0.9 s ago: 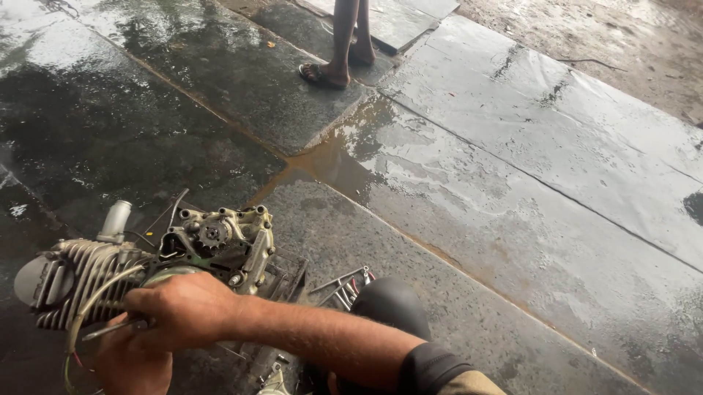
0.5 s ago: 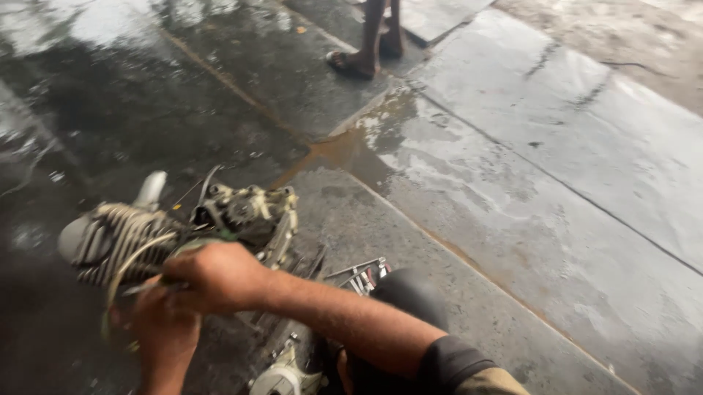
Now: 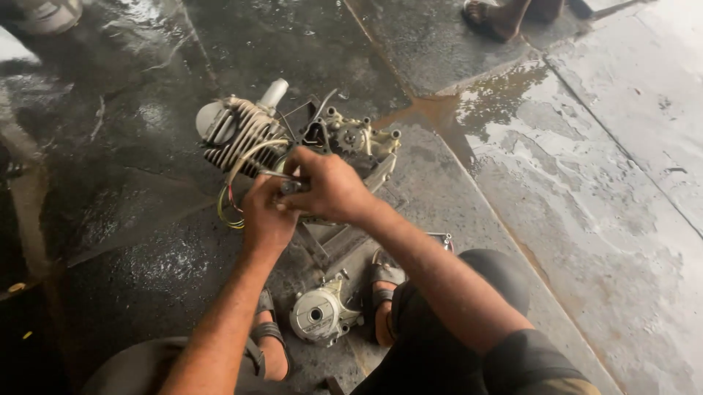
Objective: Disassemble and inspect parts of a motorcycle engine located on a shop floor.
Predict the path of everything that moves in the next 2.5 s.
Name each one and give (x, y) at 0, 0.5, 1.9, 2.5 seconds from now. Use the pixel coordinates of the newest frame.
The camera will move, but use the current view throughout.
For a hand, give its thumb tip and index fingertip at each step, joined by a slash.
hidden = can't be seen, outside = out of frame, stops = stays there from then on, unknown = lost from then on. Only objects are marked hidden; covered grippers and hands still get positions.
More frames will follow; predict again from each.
right hand: (286, 203)/(293, 174) (278, 199)/(274, 181) stops

